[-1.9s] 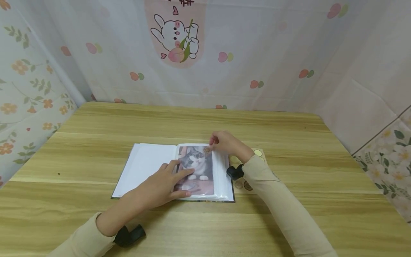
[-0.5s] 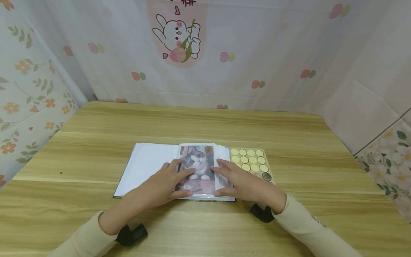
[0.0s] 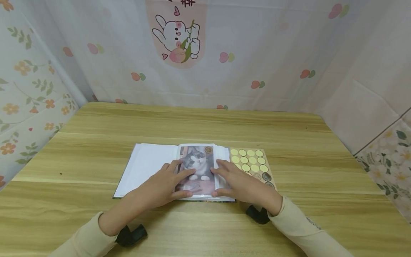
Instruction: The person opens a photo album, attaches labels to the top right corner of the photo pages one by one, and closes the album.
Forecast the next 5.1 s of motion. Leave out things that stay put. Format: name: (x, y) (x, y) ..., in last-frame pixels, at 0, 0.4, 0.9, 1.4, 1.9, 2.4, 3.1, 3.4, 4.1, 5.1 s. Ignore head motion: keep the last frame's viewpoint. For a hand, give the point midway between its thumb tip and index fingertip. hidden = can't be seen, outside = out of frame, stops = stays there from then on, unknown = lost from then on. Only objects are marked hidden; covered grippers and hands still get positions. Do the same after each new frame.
album page with gray and white cat photo: (196, 171) (196, 171) (196, 170) (196, 169) (197, 168) (197, 167) (196, 163) (194, 160) (177, 161) (154, 167)
round brown patterned sticker: (208, 150) (208, 150) (208, 150) (208, 150) (208, 150) (208, 150) (208, 147) (205, 141) hidden hidden
left hand: (195, 183) (195, 182) (197, 185) (201, 191) (202, 191) (201, 189) (198, 183) (194, 179) (176, 161) (136, 170)

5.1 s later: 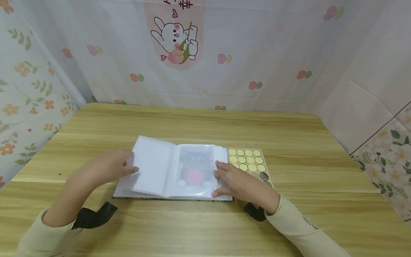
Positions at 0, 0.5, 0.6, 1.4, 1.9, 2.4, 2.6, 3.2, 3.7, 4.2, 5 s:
left hand: (135, 170) (160, 169) (171, 173) (194, 190) (194, 190) (193, 191) (193, 192) (195, 192) (195, 190) (191, 189) (188, 188)

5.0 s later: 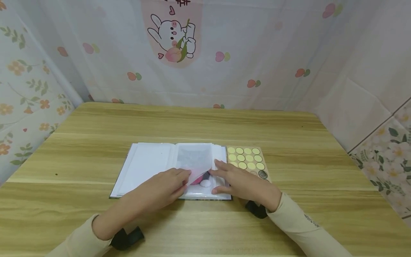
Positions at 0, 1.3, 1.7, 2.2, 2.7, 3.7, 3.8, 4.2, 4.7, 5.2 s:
translucent blank album page: (193, 162) (188, 158) (188, 159) (189, 160) (180, 159) (151, 164) (150, 165) (149, 168) stops
left hand: (187, 187) (175, 185) (172, 185) (177, 186) (169, 183) (129, 176) (128, 177) (123, 182) (122, 187) (123, 188)

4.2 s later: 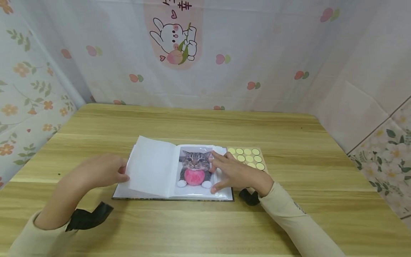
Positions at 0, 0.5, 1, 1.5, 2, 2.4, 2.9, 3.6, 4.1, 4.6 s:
left hand: (125, 181) (124, 186) (125, 188) (123, 189) (153, 175) (183, 177) (191, 184) stops

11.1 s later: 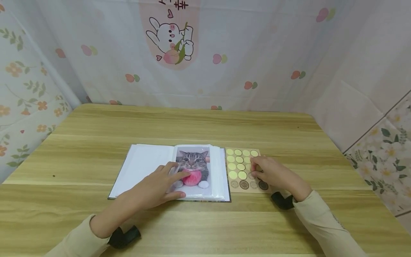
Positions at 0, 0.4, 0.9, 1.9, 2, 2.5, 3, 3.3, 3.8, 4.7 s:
round tan sticker: (252, 173) (253, 174) (252, 173) (255, 174) (254, 173) (248, 168) (218, 155) (207, 152) stops
right hand: (255, 174) (256, 173) (257, 171) (260, 171) (260, 171) (253, 165) (224, 153) (212, 149) (209, 147) (209, 147)

